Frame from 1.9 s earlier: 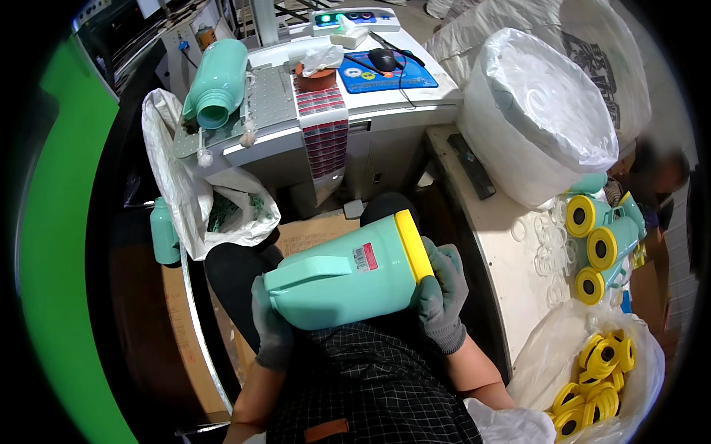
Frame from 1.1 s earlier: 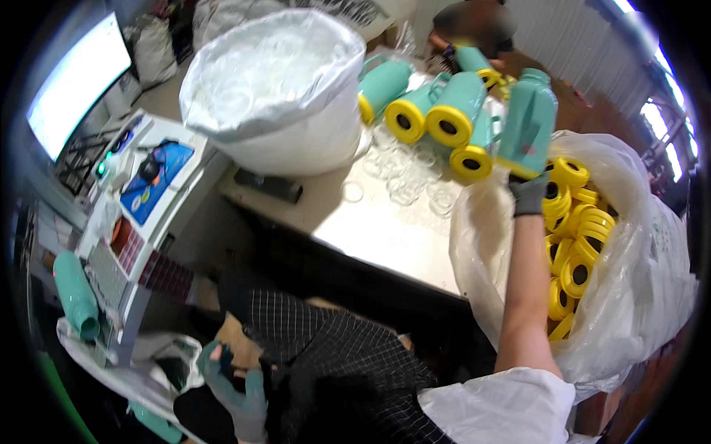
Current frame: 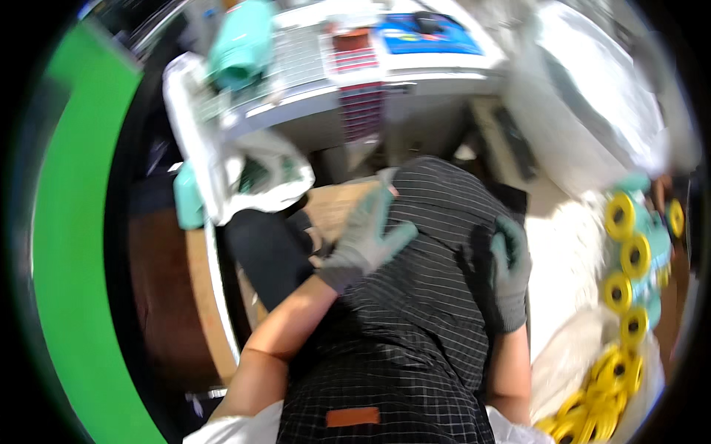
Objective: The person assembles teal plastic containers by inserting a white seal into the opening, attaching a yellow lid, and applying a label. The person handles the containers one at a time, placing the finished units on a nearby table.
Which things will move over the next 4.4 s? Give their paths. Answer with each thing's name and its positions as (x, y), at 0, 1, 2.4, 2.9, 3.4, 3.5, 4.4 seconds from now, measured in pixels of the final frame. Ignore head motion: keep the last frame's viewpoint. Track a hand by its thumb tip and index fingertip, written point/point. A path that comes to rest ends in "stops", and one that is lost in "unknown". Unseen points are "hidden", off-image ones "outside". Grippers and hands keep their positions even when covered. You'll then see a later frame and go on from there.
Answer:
teal plastic container: (188, 198) (190, 192) (315, 261) (293, 262) (315, 267) (323, 261) (377, 274)
left hand: (405, 229)/(389, 191) (218, 193)/(206, 196) (366, 300)/(363, 276) (341, 308)/(341, 286) (334, 315)/(324, 308) (334, 314)/(322, 303) (433, 326)/(457, 298)
right hand: (496, 238)/(502, 225) (363, 255)/(355, 221) (345, 279)/(351, 238) (333, 283)/(328, 246) (332, 307)/(308, 276) (328, 307)/(307, 273) (427, 344)/(426, 339)

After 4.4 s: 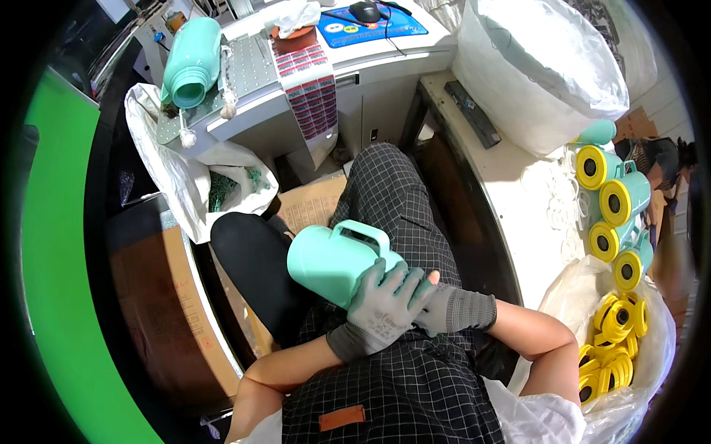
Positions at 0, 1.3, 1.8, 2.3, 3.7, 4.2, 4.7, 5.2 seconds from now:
teal plastic container: (342, 264) (314, 247) (327, 262) (333, 261) (468, 210) (459, 205) (455, 196) (458, 214)
left hand: (416, 306)/(433, 273) (363, 261)/(335, 215) (377, 288)/(353, 248) (370, 283)/(349, 244) (341, 263)/(331, 262) (275, 189)/(269, 180) (346, 280)/(344, 276) (357, 285)/(353, 273)
right hand: (415, 324)/(414, 319) (447, 274)/(447, 248) (227, 154)/(231, 126) (399, 212)/(397, 194) (534, 205)/(547, 197) (522, 201)/(537, 191) (513, 195)/(531, 186) (515, 211)/(535, 204)

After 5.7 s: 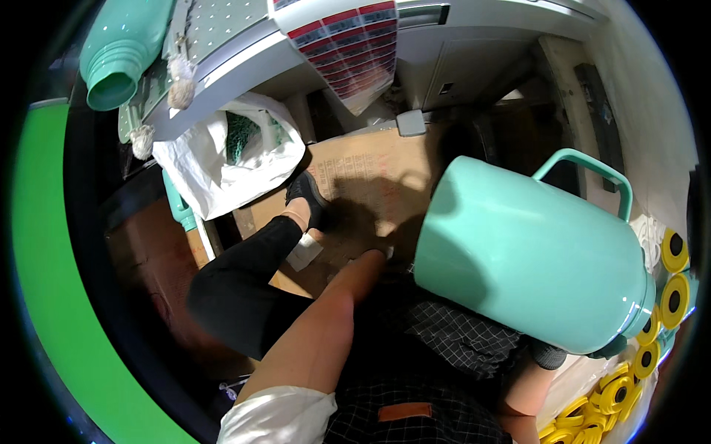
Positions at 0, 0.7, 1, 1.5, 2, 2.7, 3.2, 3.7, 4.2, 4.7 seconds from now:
teal plastic container: (533, 253) (525, 257) (530, 257) (527, 258) (521, 245) (364, 357) (368, 369) (367, 352) (366, 345) (366, 345)
white seal ring: hidden hidden (391, 219) (381, 221) (353, 199) (378, 417) (443, 425) outside hidden hidden
left hand: (397, 245)/(394, 232) (399, 247)/(395, 234) (400, 242)/(395, 229) (396, 239)/(391, 227) (377, 214)/(373, 198) (424, 402)/(419, 372) (415, 371)/(346, 394) (390, 364)/(373, 361) (372, 370)/(369, 356) (357, 344)/(358, 335)
right hand: (600, 309)/(621, 289) (593, 304)/(617, 288) (590, 302)/(615, 287) (585, 297)/(612, 286) (575, 285)/(610, 260) (444, 363)/(436, 346) (502, 350)/(481, 328) (380, 405)/(381, 384) (378, 383)/(386, 368) (377, 373)/(387, 363)

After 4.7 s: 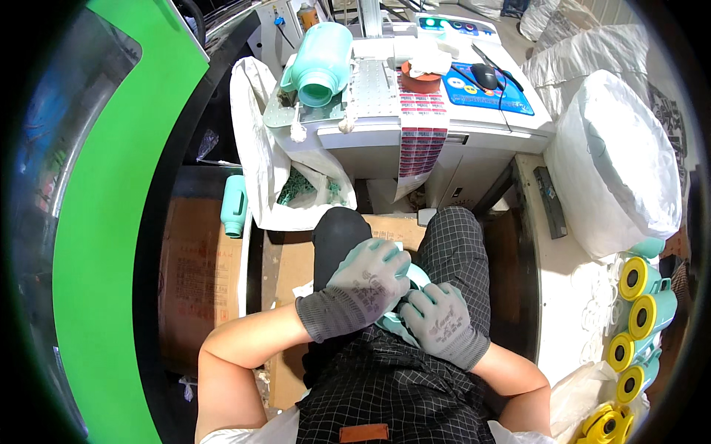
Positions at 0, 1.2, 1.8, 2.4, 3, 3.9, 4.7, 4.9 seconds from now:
teal plastic container: (400, 291) (427, 319) (430, 300) (418, 305) (396, 270) (404, 264) (332, 61) (316, 56)
teal plastic container: (322, 62) (322, 62) (322, 62) (322, 62) (322, 62) (322, 62) (319, 274) (345, 298)
red and white barcode label: hidden hidden hidden hidden (346, 212) (391, 228) hidden hidden
left hand: (395, 287)/(398, 280) (394, 314)/(404, 296) (408, 178)/(389, 160) (402, 133)/(396, 119) (339, 220)/(340, 218) (306, 227)/(282, 208) (347, 316)/(323, 254) (382, 322)/(363, 262)
right hand: (399, 323)/(410, 311) (435, 373)/(446, 331) (460, 273)/(456, 258) (430, 366)/(463, 307) (413, 339)/(453, 286) (447, 318)/(472, 270) (363, 120)/(351, 66) (328, 101)/(309, 70)

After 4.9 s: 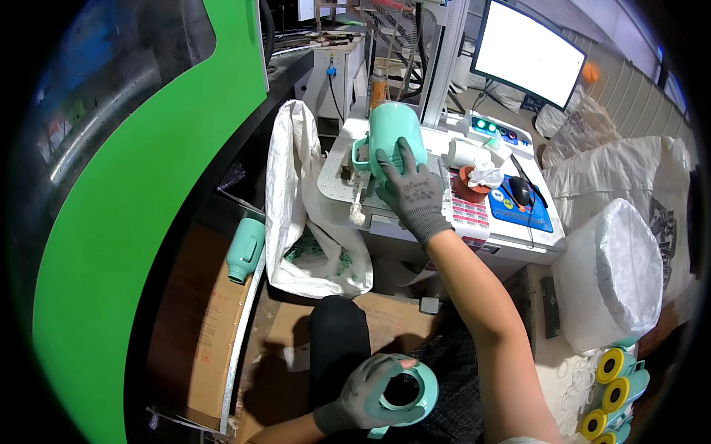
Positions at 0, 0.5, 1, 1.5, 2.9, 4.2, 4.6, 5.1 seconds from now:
teal plastic container: (402, 392) (408, 393) (400, 381) (416, 379) (444, 377) (424, 372) (422, 360) (444, 363)
yellow lid: hidden hidden hidden outside (510, 379) (464, 401) (467, 386) (521, 392)
left hand: (418, 409)/(413, 360) (399, 405)/(395, 365) (395, 361)/(395, 311) (432, 353)/(437, 316) (350, 336)/(365, 341) (388, 328)/(407, 327) (380, 318)/(399, 314) (394, 323)/(418, 318)
right hand: (385, 190)/(379, 153) (380, 185)/(386, 159) (547, 411)/(568, 404) outside (494, 404)/(514, 374) (575, 390)/(552, 347) (565, 396)/(551, 358) (564, 419)/(557, 371)

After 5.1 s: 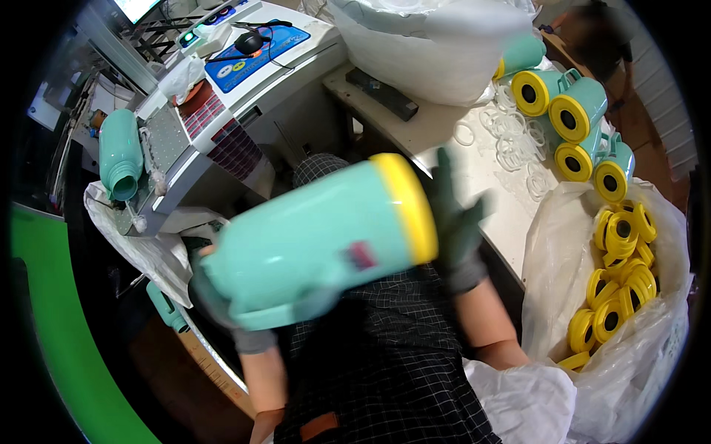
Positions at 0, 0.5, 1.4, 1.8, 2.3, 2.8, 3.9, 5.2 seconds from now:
teal plastic container: (306, 244) (324, 243) (560, 52) (550, 51) stops
yellow lid: (405, 208) (427, 221) (540, 57) (522, 62) stops
teal plastic container: (167, 306) (167, 306) (167, 306) (167, 306) (167, 306) (169, 305) (278, 283) (261, 288)
teal plastic scrap piece: hidden hidden hidden hidden hidden hidden (316, 275) (186, 206)
left hand: (201, 272)/(210, 250) (201, 276)/(205, 251) (269, 261)/(258, 237) (227, 294)/(217, 283) (199, 320)/(195, 329) (193, 310)/(182, 313) (336, 283)/(285, 253) (332, 289)/(284, 257)
right hand: (494, 208)/(427, 153) (458, 197)/(402, 165) (556, 64)/(546, 60) (535, 84)/(524, 71) (337, 201)/(332, 171) (305, 241)/(293, 221) (337, 276)/(314, 246) (175, 214)/(177, 193)

